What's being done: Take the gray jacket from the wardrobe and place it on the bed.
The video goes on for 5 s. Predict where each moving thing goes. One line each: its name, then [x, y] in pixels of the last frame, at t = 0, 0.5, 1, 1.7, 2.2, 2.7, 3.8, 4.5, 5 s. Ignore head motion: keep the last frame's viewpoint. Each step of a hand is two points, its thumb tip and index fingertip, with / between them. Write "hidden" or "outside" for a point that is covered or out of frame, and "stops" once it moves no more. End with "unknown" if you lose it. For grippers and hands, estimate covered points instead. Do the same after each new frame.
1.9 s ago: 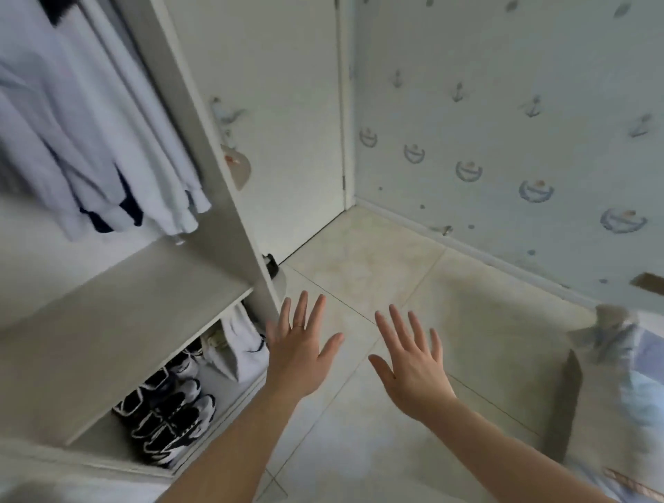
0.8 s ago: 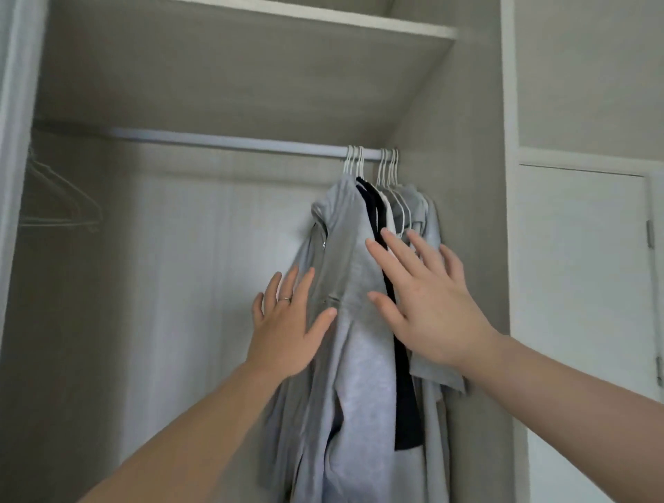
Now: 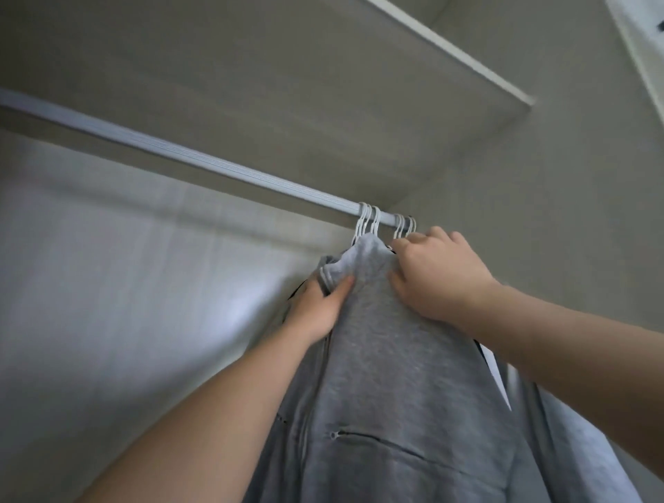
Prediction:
gray zip-up jacket: [384, 404] [380, 394] [364, 383] [492, 420] hidden hidden hidden hidden hidden
left hand: [357, 272]/[343, 263] [347, 273]/[329, 270] [323, 258]/[303, 257] [395, 208]/[365, 191] outside unknown
right hand: [395, 265]/[401, 258] [384, 246]/[381, 245] [365, 229]/[367, 225] [563, 182]/[568, 183] unknown

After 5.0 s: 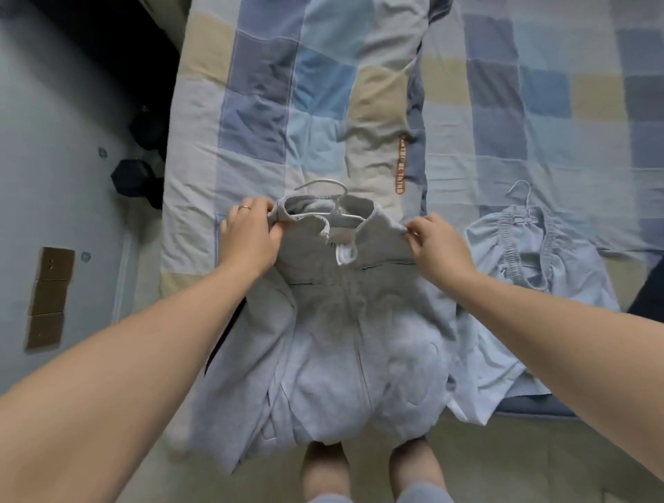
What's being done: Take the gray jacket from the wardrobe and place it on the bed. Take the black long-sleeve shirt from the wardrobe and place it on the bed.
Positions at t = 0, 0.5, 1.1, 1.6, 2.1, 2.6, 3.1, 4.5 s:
gray zip-up jacket: [332, 332] [330, 311] [355, 361] [355, 361] [355, 361] hidden hidden hidden
left hand: [281, 219]/[269, 216] [282, 228]/[268, 212] [414, 368]/[381, 282] outside outside unknown
right hand: [407, 231]/[406, 234] [372, 238]/[381, 208] [492, 421]/[545, 355] outside outside unknown

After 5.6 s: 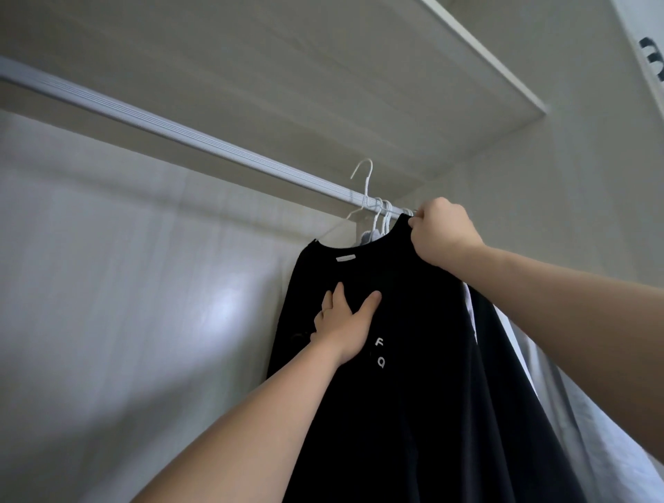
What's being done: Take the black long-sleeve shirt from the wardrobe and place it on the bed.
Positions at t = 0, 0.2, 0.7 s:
black long-sleeve shirt: [379, 379] [390, 377] [486, 432]
left hand: [376, 291]/[339, 280] [365, 279]/[331, 262] [399, 268]/[370, 241]
right hand: [418, 219]/[421, 228] [431, 217]/[431, 230] [632, 254]/[618, 262]

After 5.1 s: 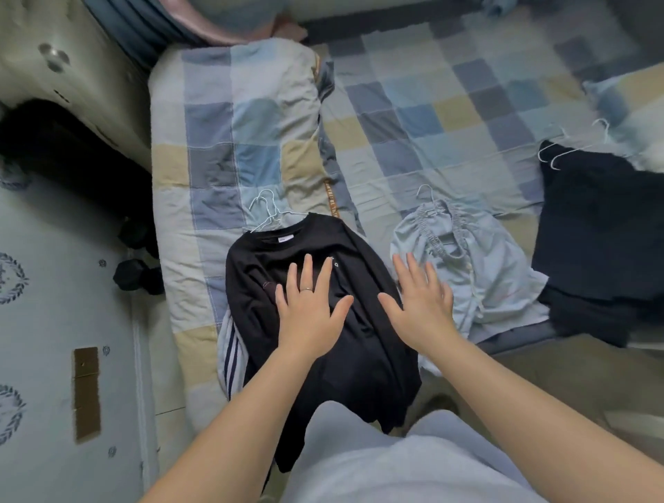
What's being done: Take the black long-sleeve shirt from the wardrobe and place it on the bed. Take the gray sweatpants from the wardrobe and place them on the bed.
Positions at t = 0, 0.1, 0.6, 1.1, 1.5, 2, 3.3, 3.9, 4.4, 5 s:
left hand: [346, 293]/[326, 256] [380, 305]/[360, 264] outside outside outside unknown
right hand: [382, 290]/[398, 252] [420, 296]/[439, 256] outside outside outside unknown

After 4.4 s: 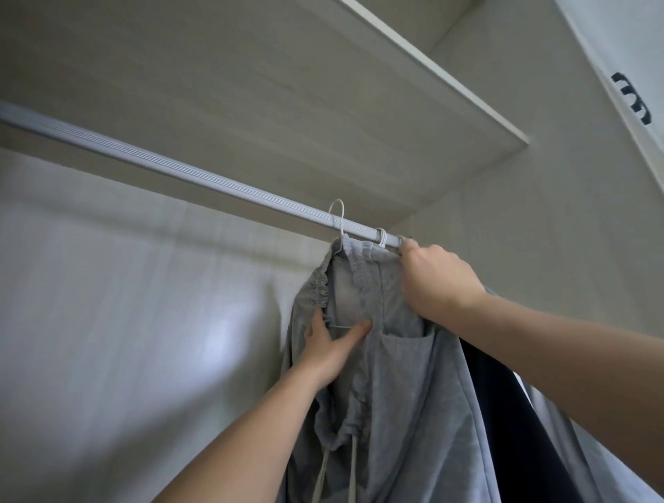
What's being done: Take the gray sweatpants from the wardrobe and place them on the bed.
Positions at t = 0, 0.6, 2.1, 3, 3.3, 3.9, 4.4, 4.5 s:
gray sweatpants: [389, 389] [500, 421] hidden hidden hidden hidden hidden hidden
left hand: [370, 319]/[322, 300] [411, 284]/[375, 251] unknown
right hand: [417, 264]/[412, 261] [566, 266]/[555, 265] unknown

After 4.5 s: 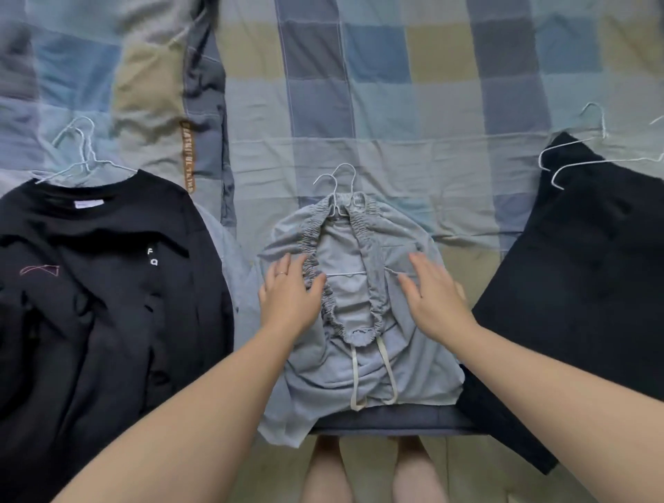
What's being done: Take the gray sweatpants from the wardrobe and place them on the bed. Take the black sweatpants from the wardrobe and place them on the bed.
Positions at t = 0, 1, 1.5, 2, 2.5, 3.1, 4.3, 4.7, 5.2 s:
left hand: [321, 272]/[304, 254] outside unknown
right hand: [401, 275]/[409, 253] outside unknown

